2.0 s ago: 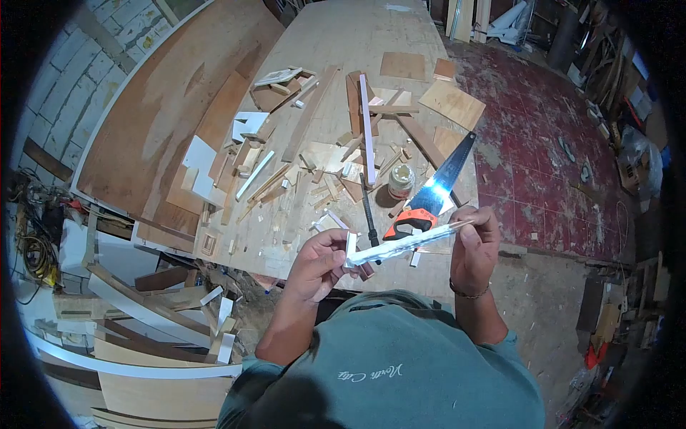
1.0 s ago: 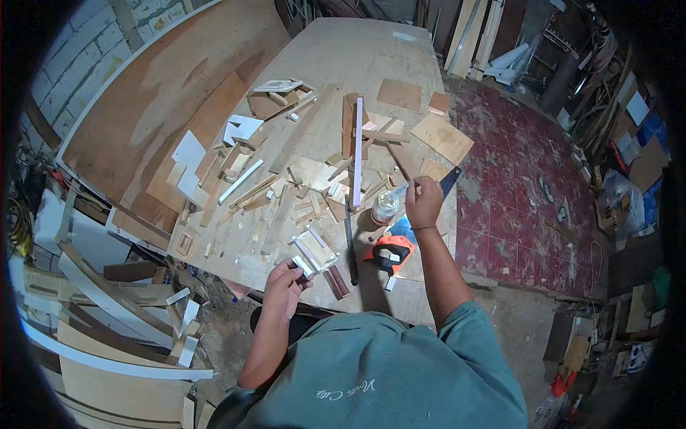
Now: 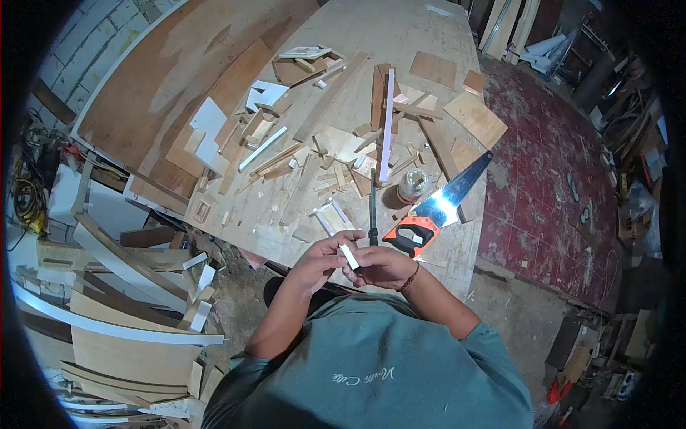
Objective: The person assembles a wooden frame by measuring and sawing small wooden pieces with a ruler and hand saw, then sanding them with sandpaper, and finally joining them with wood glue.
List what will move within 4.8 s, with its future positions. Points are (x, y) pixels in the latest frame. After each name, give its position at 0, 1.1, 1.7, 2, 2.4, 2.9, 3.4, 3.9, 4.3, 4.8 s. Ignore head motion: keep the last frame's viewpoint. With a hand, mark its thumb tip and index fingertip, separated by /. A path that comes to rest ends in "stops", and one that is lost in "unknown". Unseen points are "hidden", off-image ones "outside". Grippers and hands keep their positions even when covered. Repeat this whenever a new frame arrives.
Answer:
small white wooden leg piece: (349, 256) (362, 210) (381, 195) (382, 203) (382, 210) (379, 220) (380, 214) (377, 218) (377, 224) (377, 229)
miniature wooden table frame with white top: (336, 221) (339, 212) (349, 187) (355, 192) (357, 201) (359, 208) (358, 210) (359, 213) (352, 211) (353, 214)
left hand: (345, 260)/(353, 255) (332, 219)/(334, 213) (323, 173)/(355, 168) (326, 177)/(359, 170) (329, 189)/(364, 179) (330, 197)/(365, 187) (339, 205)/(363, 198) (342, 207)/(362, 199) (326, 197)/(359, 189) (329, 199)/(359, 192)
right hand: (359, 255)/(347, 264) (363, 215)/(361, 219) (387, 202)/(388, 205) (389, 213)/(394, 215) (388, 221)/(394, 223) (383, 227)/(387, 230) (379, 220)/(384, 212) (379, 219)/(384, 211) (384, 228)/(380, 216) (385, 231)/(381, 219)

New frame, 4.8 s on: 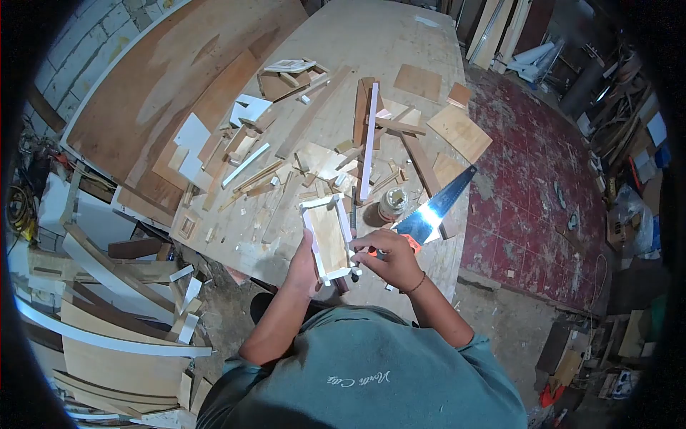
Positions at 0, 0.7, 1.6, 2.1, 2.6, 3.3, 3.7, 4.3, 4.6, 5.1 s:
small white wooden leg piece: (352, 255) (343, 260) (350, 260) (343, 261) (332, 260) (334, 259) (337, 264) (339, 268) (330, 264) (302, 286)
miniature wooden table frame with white top: (329, 238) (320, 244) (328, 245) (318, 241) (307, 238) (308, 239) (313, 242) (316, 243) (307, 246) (284, 263)
left hand: (304, 226)/(335, 217) (291, 231)/(328, 221) (299, 228)/(340, 222) (289, 227)/(327, 218) (273, 226)/(316, 213) (275, 225)/(317, 214) (282, 228)/(322, 218) (286, 229)/(324, 220) (274, 234)/(314, 223) (276, 261)/(273, 244)
right hand: (359, 257)/(355, 245) (349, 271)/(349, 250) (354, 265)/(352, 251) (356, 270)/(352, 251) (341, 281)/(336, 247) (346, 277)/(343, 246) (347, 275)/(342, 253) (350, 275)/(344, 255) (360, 270)/(354, 249) (354, 280)/(351, 264)

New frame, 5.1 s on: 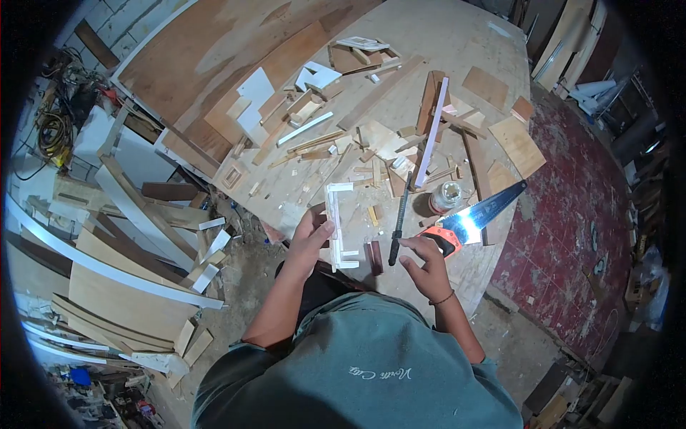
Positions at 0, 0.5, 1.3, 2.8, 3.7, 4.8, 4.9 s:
small white wooden leg piece: (350, 253) (341, 260) (336, 241) hidden hidden hidden hidden
miniature wooden table frame with white top: (338, 226) (334, 231) (333, 220) (312, 78) (345, 57) stops
left hand: (332, 222)/(329, 206) (336, 223)/(333, 211) (324, 205)/(327, 202) (296, 53)/(308, 58) (340, 57)/(339, 45) (341, 50)/(342, 37) (345, 51)/(345, 39)
right hand: (402, 259)/(403, 243) (382, 268)/(379, 248) (361, 239)/(361, 216) (346, 181)/(361, 171) stops

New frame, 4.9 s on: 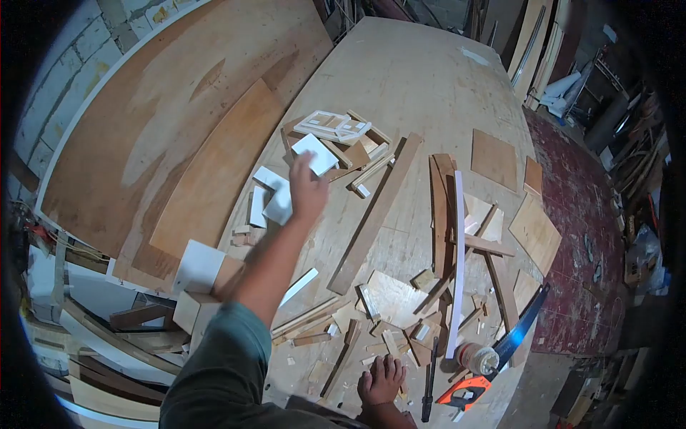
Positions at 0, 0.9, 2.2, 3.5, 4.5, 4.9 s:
left hand: (320, 176)/(318, 154) outside/(363, 428) outside outside outside outside
right hand: (367, 374)/(380, 359) outside/(368, 425) outside outside outside outside

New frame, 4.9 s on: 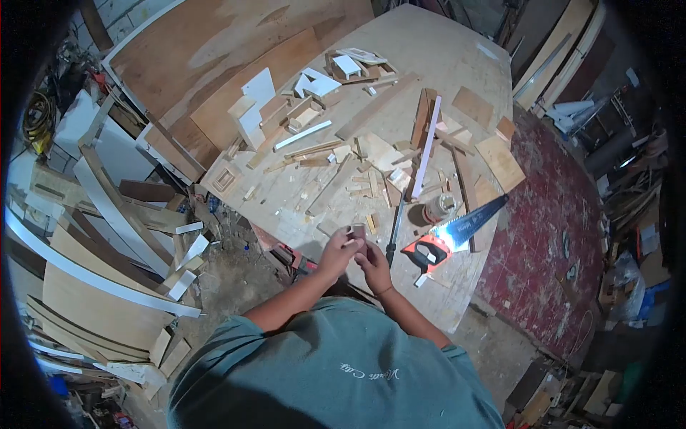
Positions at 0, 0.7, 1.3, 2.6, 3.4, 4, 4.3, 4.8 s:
folded reddish-brown sandpaper: (358, 237) (366, 222) (353, 191) stops
flat pale plywood strip: hidden (300, 140) (313, 131) (310, 105) (330, 128) (314, 129) (312, 143) (320, 143)
narrow yellow-brown wood strip: hidden (297, 147) (292, 142) (319, 113) (320, 127) (309, 138) stops
left hand: (359, 242)/(355, 229) (282, 183)/(284, 183) (320, 156)/(318, 142) (321, 127)/(324, 127) (320, 135)/(316, 131) (318, 131)/(322, 143) (314, 146)/(326, 145) (342, 173)/(349, 170)
right hand: (357, 255)/(360, 241) (363, 223)/(358, 229) (365, 213)/(371, 209) (320, 164)/(327, 158) (331, 165)/(335, 165) (319, 174)/(321, 165) (341, 182)/(342, 168) (339, 184)/(348, 167)

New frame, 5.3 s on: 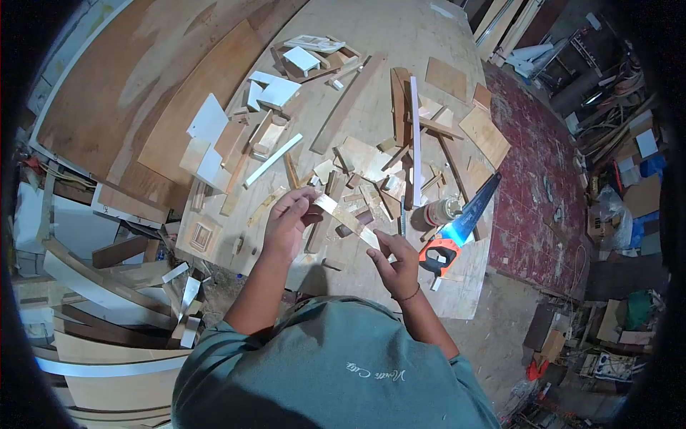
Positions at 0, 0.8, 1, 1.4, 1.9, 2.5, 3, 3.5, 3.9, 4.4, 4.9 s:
flat pale plywood strip: (347, 220) (325, 236) (317, 233) (312, 235) (314, 239) (318, 229) (309, 214) (321, 220) (341, 232) (331, 229) (312, 266)
slim black-handled saw: (402, 221) (402, 221) (402, 221) (402, 221) (402, 221) (402, 221) (402, 221) (402, 221) (402, 221) (402, 239) (406, 249)
left hand: (303, 200)/(311, 192) (307, 228)/(297, 216) (302, 230)/(289, 202) (301, 243)/(305, 211) (305, 244)/(313, 226) (321, 233)/(328, 223) (292, 204)/(297, 199) (301, 212)/(306, 207) (324, 242)/(312, 210) (331, 235)/(335, 225) (322, 242)/(330, 241)
right hand: (370, 252)/(377, 234) (348, 261)/(343, 243) (342, 261)/(340, 239) (337, 267)/(340, 239) (335, 271)/(335, 266) (333, 260)/(337, 246) (339, 250)/(344, 229) (347, 244)/(346, 243) (366, 237)/(366, 242) (394, 272)/(405, 263) (402, 285)/(407, 278)

